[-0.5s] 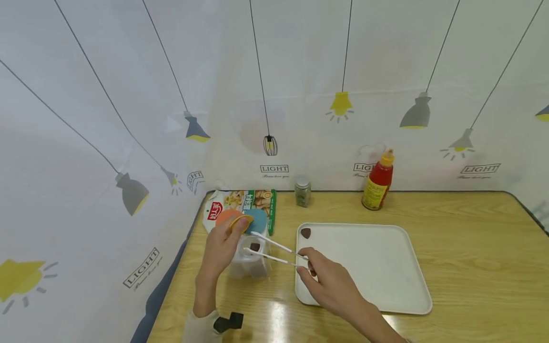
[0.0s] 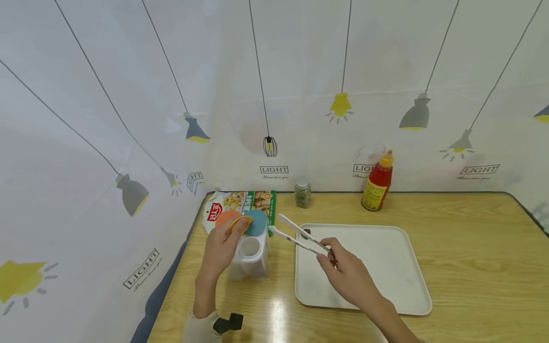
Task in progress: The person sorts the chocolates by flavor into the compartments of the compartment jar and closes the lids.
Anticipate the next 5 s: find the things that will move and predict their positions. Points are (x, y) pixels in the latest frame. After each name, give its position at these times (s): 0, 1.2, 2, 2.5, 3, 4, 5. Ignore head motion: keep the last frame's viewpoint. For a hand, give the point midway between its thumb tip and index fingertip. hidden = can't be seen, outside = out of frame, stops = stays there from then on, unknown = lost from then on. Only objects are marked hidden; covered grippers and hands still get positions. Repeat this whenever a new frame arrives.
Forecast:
white-tipped metal tongs: (309, 243) (329, 245) (308, 242) (288, 255) (306, 247) (462, 267) (462, 281)
yellow jar lid: (240, 224) (240, 223) (241, 223) (241, 223) (241, 223) (246, 241) (249, 246)
dark brown chocolate: (305, 232) (306, 231) (275, 226) (253, 247) hidden hidden hidden
left hand: (249, 219) (249, 218) (249, 220) (246, 224) (250, 220) (261, 234) (263, 234)
right hand: (316, 248) (334, 249) (316, 248) (298, 257) (317, 252) (466, 277) (460, 270)

